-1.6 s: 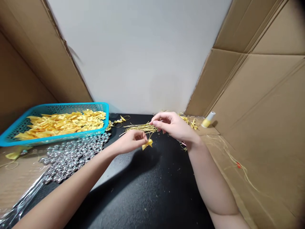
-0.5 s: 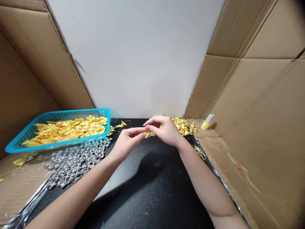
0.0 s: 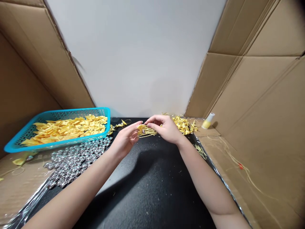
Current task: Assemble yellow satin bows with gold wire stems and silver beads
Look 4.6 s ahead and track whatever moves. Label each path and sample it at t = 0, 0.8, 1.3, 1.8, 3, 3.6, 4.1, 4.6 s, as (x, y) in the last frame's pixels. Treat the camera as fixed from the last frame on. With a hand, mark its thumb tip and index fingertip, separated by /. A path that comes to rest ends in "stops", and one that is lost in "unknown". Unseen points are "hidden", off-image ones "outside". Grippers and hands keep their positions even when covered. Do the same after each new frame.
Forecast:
yellow satin bow with gold loop and silver bead: (142, 128) (146, 136) (145, 148) (138, 132) (140, 134) (139, 139) (140, 138) (141, 148)
left hand: (141, 126)/(142, 123) (148, 131)/(148, 130) (150, 135)/(149, 138) (142, 126)/(140, 121) (143, 126)/(146, 129) (144, 128)/(145, 137) (142, 129)/(144, 139) (143, 130)/(142, 143)
right hand: (147, 125)/(145, 127) (147, 124)/(144, 126) (146, 124)/(145, 125) (149, 123)/(147, 125) (144, 130)/(146, 128) (147, 136)/(150, 135) (147, 127)/(151, 129) (144, 125)/(147, 128)

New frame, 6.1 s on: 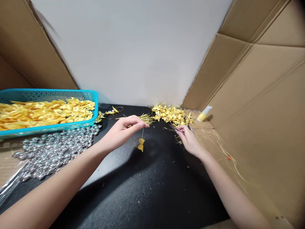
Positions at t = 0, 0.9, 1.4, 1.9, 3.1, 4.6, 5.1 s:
yellow satin bow with gold loop and silver bead: (141, 144) (143, 142) (142, 142) (147, 151) stops
pink thread snips: (177, 130) (153, 130) (153, 131) (155, 130) (208, 125) (180, 135) (180, 135)
left hand: (145, 123)/(147, 129) (146, 126)/(149, 130) (146, 126)/(149, 129) (145, 124)/(147, 129) (191, 141)/(186, 138) (170, 175)/(160, 182) unknown
right hand: (177, 131)/(176, 131) (150, 132)/(153, 134) (150, 132)/(153, 134) (153, 132)/(157, 134) (197, 124)/(191, 126) (161, 167)/(160, 167) (230, 148)/(231, 147)

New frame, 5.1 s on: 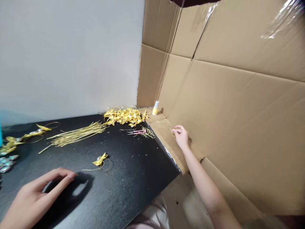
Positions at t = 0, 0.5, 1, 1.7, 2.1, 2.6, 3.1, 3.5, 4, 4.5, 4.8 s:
yellow satin bow with gold loop and silver bead: (101, 160) (101, 160) (101, 160) (101, 160) (101, 160) (101, 160) (99, 157) (91, 159) (96, 167) (87, 178) (89, 176)
right hand: (173, 130)/(175, 129) (170, 130)/(170, 131) (170, 131)/(169, 133) (170, 132)/(173, 130) (170, 131)/(175, 128) (109, 159)/(112, 156) (103, 155)/(104, 156) (95, 158)/(99, 161) (100, 164)/(106, 170) (91, 165)/(89, 162) (92, 170)/(89, 169)

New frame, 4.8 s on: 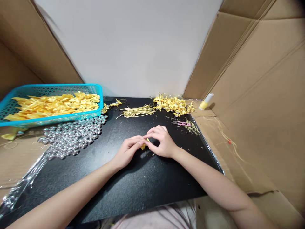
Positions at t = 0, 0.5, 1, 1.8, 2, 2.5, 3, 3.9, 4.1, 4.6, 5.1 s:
left hand: (144, 142)/(149, 148) (146, 146)/(146, 149) (147, 145)/(147, 139) (145, 140)/(145, 136) (146, 141)/(145, 136) (147, 142)/(146, 137) (146, 141)/(147, 139) (146, 142)/(146, 141) (147, 141)/(145, 142) (146, 141)/(145, 141) (146, 142)/(145, 138)
right hand: (146, 142)/(144, 140) (144, 144)/(142, 140) (150, 134)/(151, 136) (148, 141)/(148, 144) (149, 139)/(150, 142) (148, 140)/(150, 143) (148, 140)/(149, 143) (149, 138)/(147, 136) (147, 141)/(146, 140) (146, 141)/(149, 142) (147, 140)/(148, 142)

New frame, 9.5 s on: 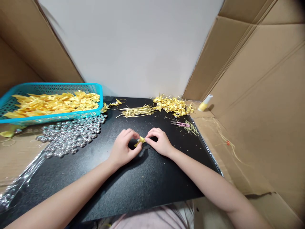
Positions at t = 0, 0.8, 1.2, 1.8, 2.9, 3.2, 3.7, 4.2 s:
left hand: (140, 142)/(138, 142) (143, 143)/(143, 145) (141, 142)/(141, 143) (141, 140)/(143, 140) (140, 140)/(143, 139) (141, 140)/(142, 139) (142, 141)/(145, 141) (141, 140)/(140, 140)
right hand: (145, 139)/(146, 141) (145, 139)/(145, 142) (147, 140)/(148, 143) (144, 144)/(148, 147) (146, 141)/(146, 144) stops

